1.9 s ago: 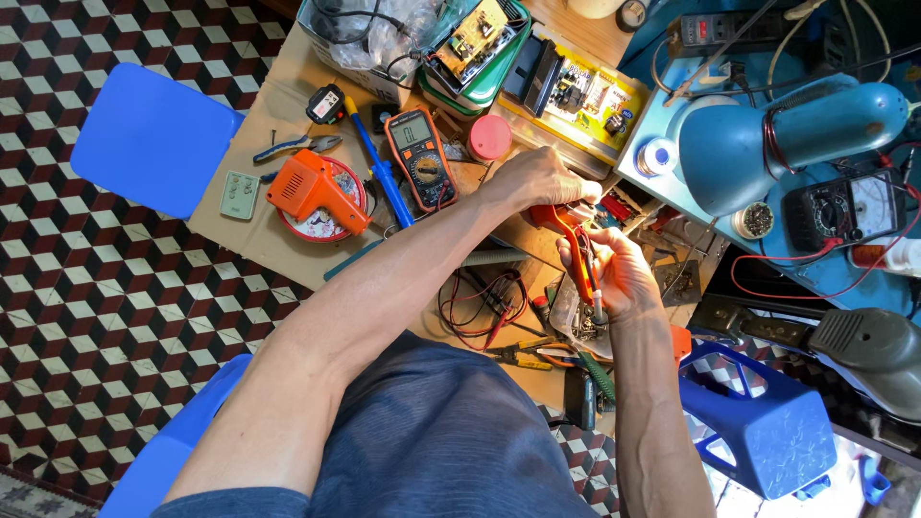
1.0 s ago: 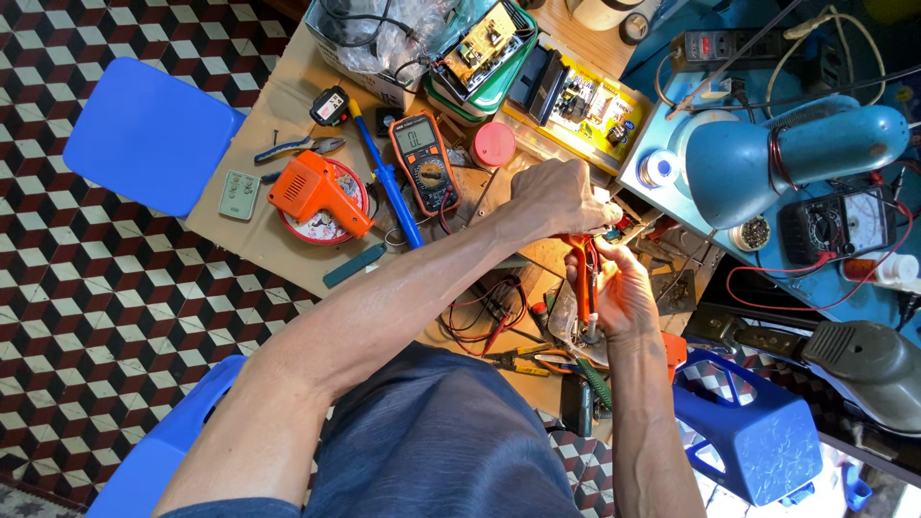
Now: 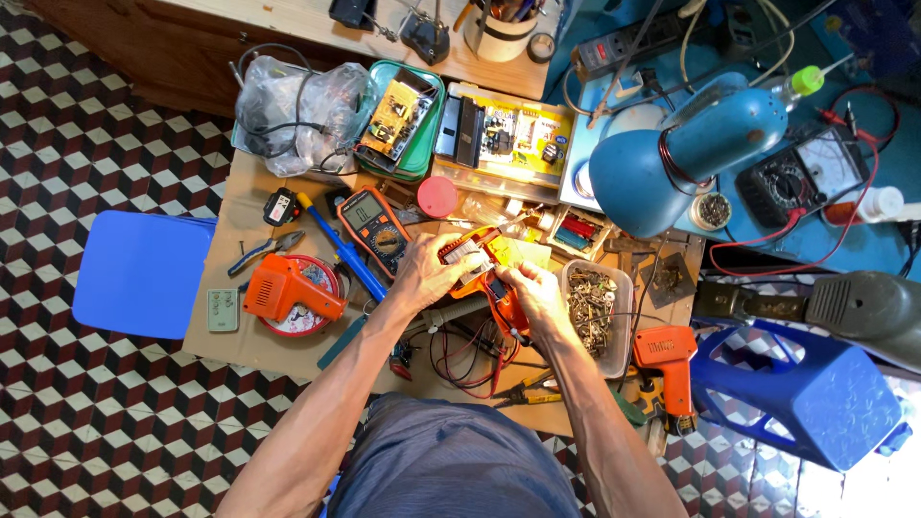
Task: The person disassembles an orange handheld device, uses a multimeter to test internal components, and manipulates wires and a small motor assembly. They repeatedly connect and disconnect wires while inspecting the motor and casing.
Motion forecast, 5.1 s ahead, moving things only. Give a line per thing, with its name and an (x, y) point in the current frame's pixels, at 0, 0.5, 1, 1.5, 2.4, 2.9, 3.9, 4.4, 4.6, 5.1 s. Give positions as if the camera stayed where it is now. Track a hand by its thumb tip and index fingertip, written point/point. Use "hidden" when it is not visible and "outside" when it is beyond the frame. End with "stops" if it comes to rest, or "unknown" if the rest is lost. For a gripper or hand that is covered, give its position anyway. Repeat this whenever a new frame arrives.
black power cord: (633, 315) (633, 315) (633, 315) (626, 314) (623, 311) (619, 309) (613, 311) (613, 311) stops
left hand: (481, 262)/(461, 235) (476, 257)/(460, 233) (461, 247)/(450, 228) (487, 275)/(475, 239) (482, 272)/(474, 245) (440, 252)/(433, 229) (483, 279)/(457, 226) (483, 280)/(457, 231) (483, 278)/(457, 230) (416, 277)/(378, 240)
right hand: (502, 271)/(497, 271) (504, 269)/(497, 271) (560, 276)/(547, 279) (598, 337)/(584, 334) (592, 336)/(578, 332) (581, 338)/(570, 333) (568, 335)/(558, 331) (560, 330)/(552, 325) (544, 304)/(544, 297) (517, 281)/(515, 280)

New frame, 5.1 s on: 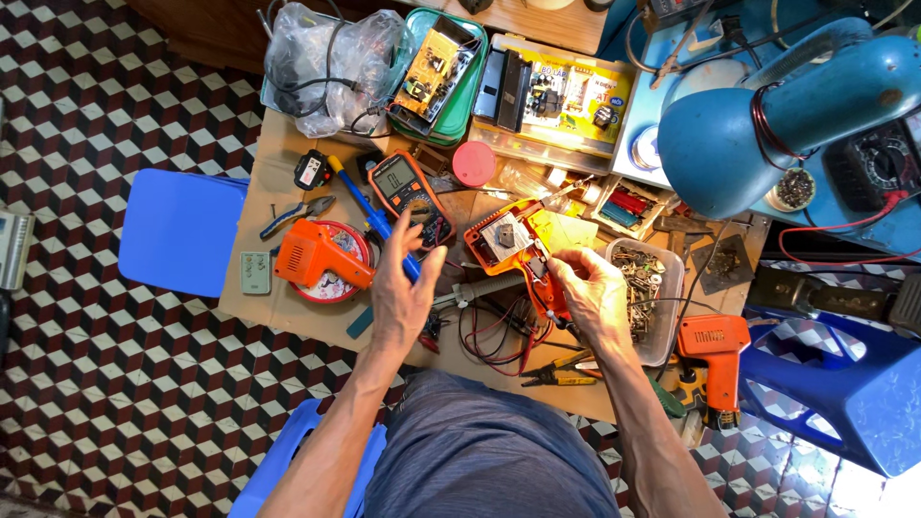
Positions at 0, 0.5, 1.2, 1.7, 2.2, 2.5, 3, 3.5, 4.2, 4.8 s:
small black switch piece: (540, 266) (550, 248) (561, 246) (561, 246) (561, 246) (565, 250) (666, 249) (731, 201) (729, 170) hidden
left hand: (441, 254)/(402, 212) (422, 277)/(411, 251) (449, 273)/(443, 254) (509, 254)/(498, 217) (517, 260)/(503, 233) (527, 265)/(515, 238) (666, 285)/(663, 253) (733, 224)/(729, 198) (737, 201)/(744, 174) (739, 233)/(739, 214)
right hand: (552, 262)/(550, 259) (562, 264)/(565, 258) (580, 265)/(581, 257) (562, 276)/(565, 267) (590, 284)/(591, 276) (574, 264)/(583, 255) (689, 256)/(694, 251) (752, 219)/(762, 212) (756, 188)/(762, 180) (755, 202)/(769, 191)

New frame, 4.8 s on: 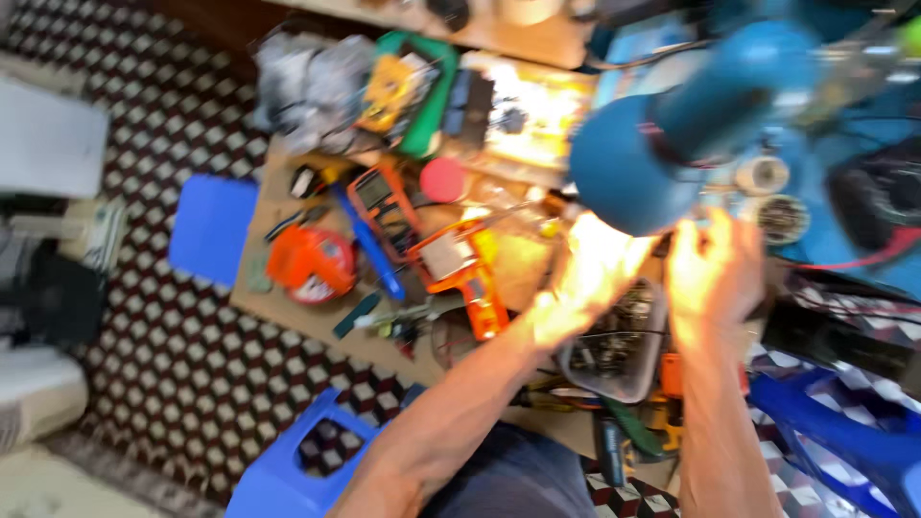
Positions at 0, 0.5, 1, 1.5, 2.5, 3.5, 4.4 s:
orange soldering gun casing half: (460, 269) (460, 269) (446, 267) (441, 264) (444, 267) (435, 254) (439, 280)
metal transformer assembly with copper coil: (446, 255) (446, 255) (431, 253) (427, 250) (429, 250) (427, 248) (425, 260)
left hand: (652, 254)/(652, 233) (388, 302)/(359, 250) (408, 290)/(390, 235) (409, 277)/(392, 231) (408, 276)/(392, 229) (411, 284)/(385, 224) (420, 295)/(402, 231)
right hand: (684, 222)/(702, 211) (449, 303)/(459, 285) (445, 294)/(458, 286) (446, 289)/(460, 282) (466, 287)/(469, 284) (398, 261)/(427, 231) (421, 272)/(407, 233)

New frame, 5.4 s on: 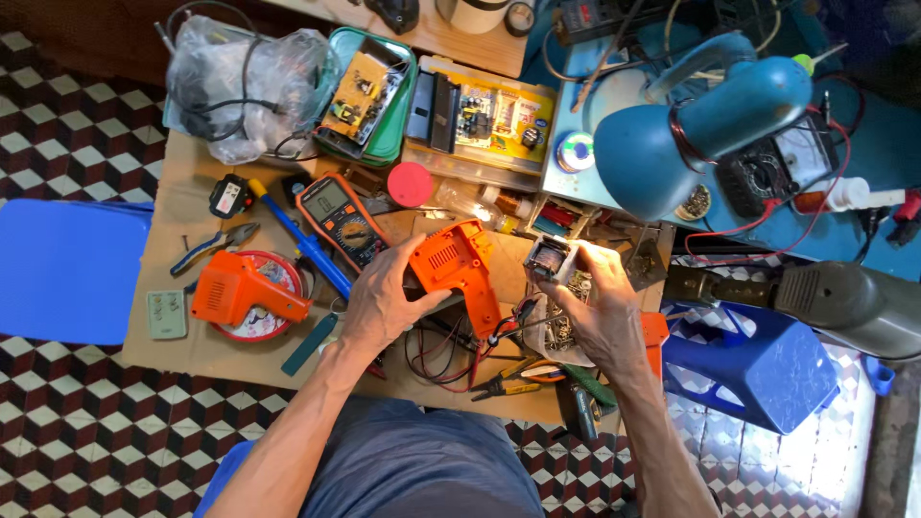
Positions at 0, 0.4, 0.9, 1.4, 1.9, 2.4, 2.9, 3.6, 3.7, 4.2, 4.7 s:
left hand: (447, 295)/(418, 233) (451, 291)/(418, 227) (531, 277)/(525, 259) (534, 285)/(531, 266) (535, 288)/(531, 265) (529, 284)/(530, 267) (528, 286)/(530, 269) (530, 288)/(534, 273) (530, 289)/(533, 274) (529, 289)/(531, 275) (537, 299)/(529, 275)

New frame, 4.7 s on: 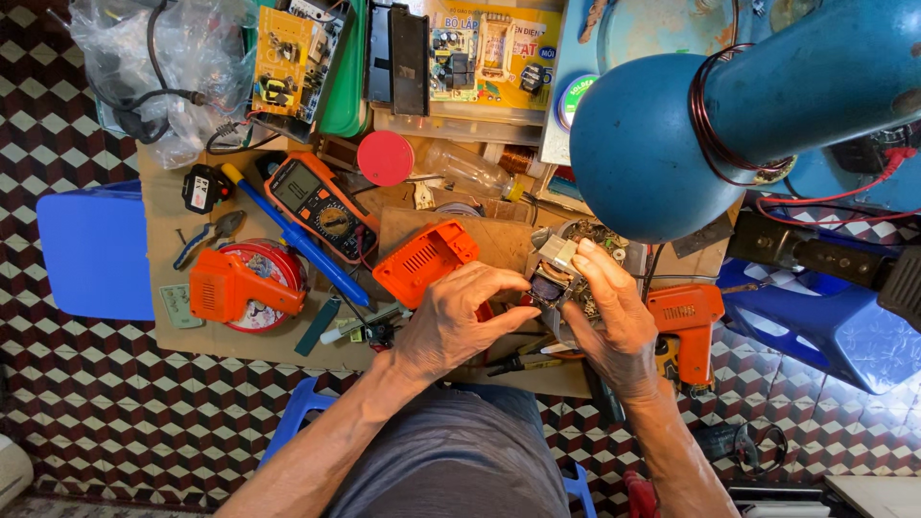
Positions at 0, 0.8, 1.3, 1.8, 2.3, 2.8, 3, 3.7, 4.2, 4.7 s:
left hand: (534, 316)/(524, 286) (526, 306)/(525, 285) (521, 284)/(525, 259) (515, 274)/(523, 244) (522, 279)/(526, 247) (525, 286)/(526, 251) (532, 290)/(527, 254) (536, 313)/(533, 280) (530, 310)/(530, 283) (521, 282)/(525, 261)
right hand: (566, 299)/(578, 257) (564, 295)/(581, 252) (551, 295)/(577, 231) (553, 278)/(575, 212) (564, 276)/(576, 220) (563, 282)/(574, 219) (558, 292)/(573, 221) (570, 309)/(583, 254) (559, 311)/(578, 258) (544, 302)/(567, 242)

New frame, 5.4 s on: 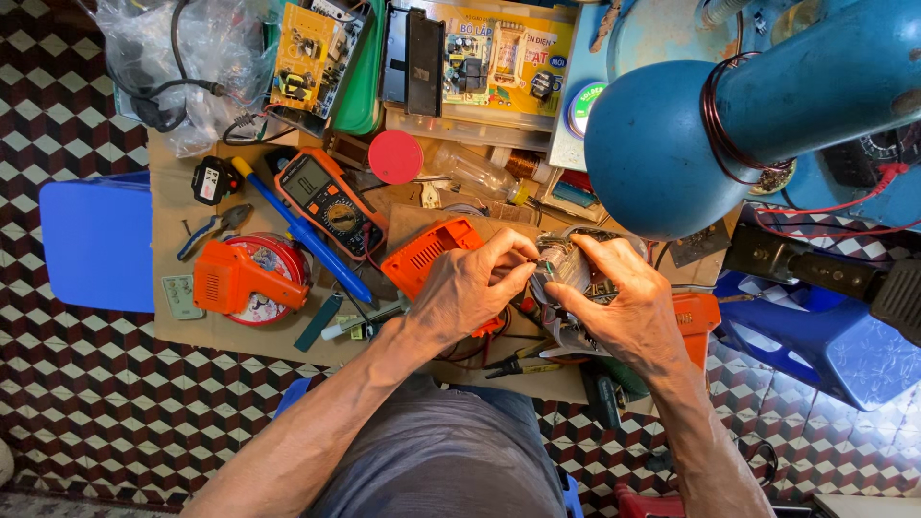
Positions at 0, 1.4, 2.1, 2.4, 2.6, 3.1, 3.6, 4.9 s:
left hand: (529, 270)/(528, 252) (535, 265)/(518, 260) (532, 253)/(522, 257) (535, 252)/(525, 253) (539, 247)/(530, 251) (508, 276)/(505, 264) (525, 239)/(527, 251) (573, 306)/(540, 241)
right hand: (550, 291)/(574, 235) (552, 294)/(572, 236) (550, 294)/(571, 237) (551, 293)/(569, 237) (551, 293)/(569, 237) (555, 290)/(586, 237) (578, 298)/(602, 244) (571, 299)/(585, 251)

